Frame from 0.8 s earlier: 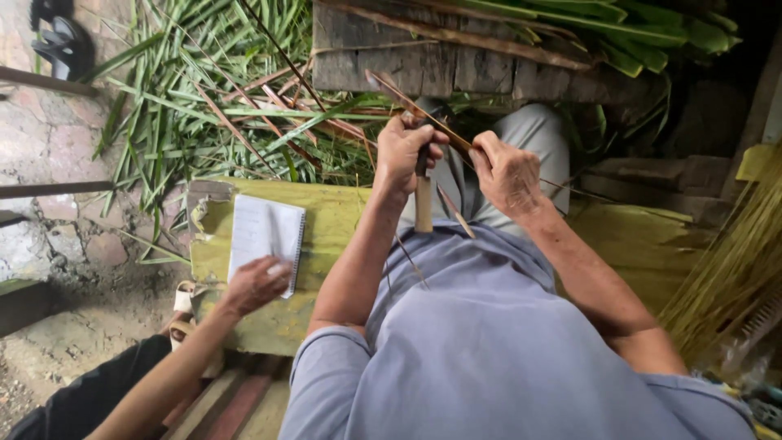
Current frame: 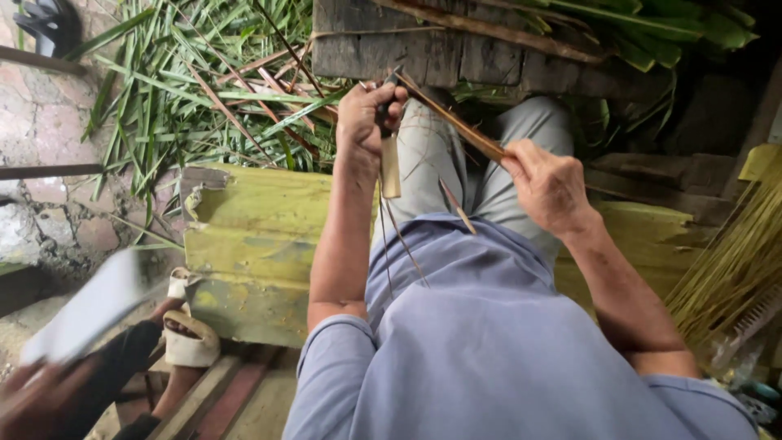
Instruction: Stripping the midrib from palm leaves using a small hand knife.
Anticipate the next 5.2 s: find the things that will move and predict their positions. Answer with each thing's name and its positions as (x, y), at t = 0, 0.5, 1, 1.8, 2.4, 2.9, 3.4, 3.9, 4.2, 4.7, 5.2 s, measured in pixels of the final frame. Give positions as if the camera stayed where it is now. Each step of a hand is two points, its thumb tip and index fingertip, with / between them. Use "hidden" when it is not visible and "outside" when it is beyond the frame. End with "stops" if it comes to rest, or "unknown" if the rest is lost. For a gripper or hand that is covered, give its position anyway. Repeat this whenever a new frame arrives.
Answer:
small knife with wooden handle: (389, 137) (355, 122) (458, 185) (431, 186) (455, 191) (455, 197) (406, 155) (354, 143) (445, 197) (464, 207) (445, 190)
thin palm leaf midrib: (470, 133) (507, 126) (464, 107) (485, 100) (482, 111) (487, 131) (484, 152) (510, 170) (504, 127) (491, 126) (483, 141)
brown palm leaf strip: (452, 120) (489, 106) (429, 89) (361, 99) (348, 100) stops
left hand: (387, 84)/(384, 84) (340, 57)/(327, 50) (458, 113)/(454, 118) (434, 116)/(441, 96) (477, 129)/(487, 112) (478, 136)/(488, 121) (402, 89)/(406, 76) (333, 84)/(325, 72) (459, 132)/(465, 114) (490, 152)/(493, 138) (458, 130)/(459, 115)
right hand: (508, 159)/(509, 151) (545, 147)/(550, 140) (488, 141)/(492, 137) (503, 123)/(497, 124) (500, 132)/(498, 127) (503, 149)/(504, 148) (517, 187)/(514, 186) (528, 184)/(527, 185) (519, 155)/(520, 152) (504, 157)/(510, 152) (506, 176)/(510, 171)

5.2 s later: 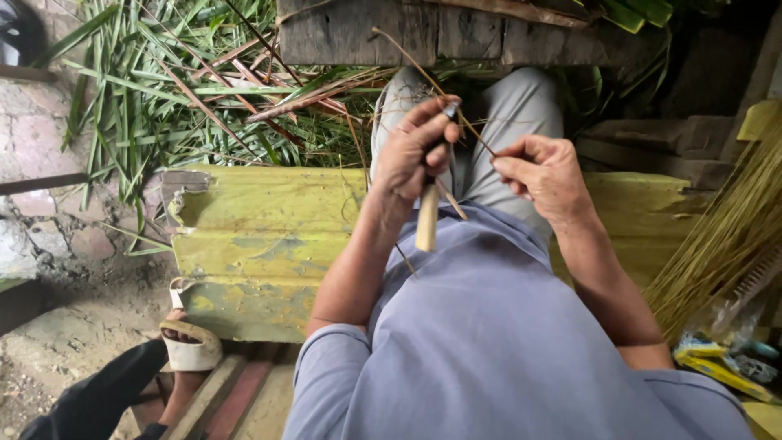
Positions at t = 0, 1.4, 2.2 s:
small knife with wooden handle: (433, 181) (459, 198) (389, 149)
thin palm leaf midrib: (470, 127) (491, 108) (479, 147)
left hand: (444, 116)/(444, 100) (484, 138)/(489, 118) (377, 76)/(382, 58)
right hand: (497, 163)/(500, 157) (513, 143)/(515, 143) (515, 177)/(515, 178)

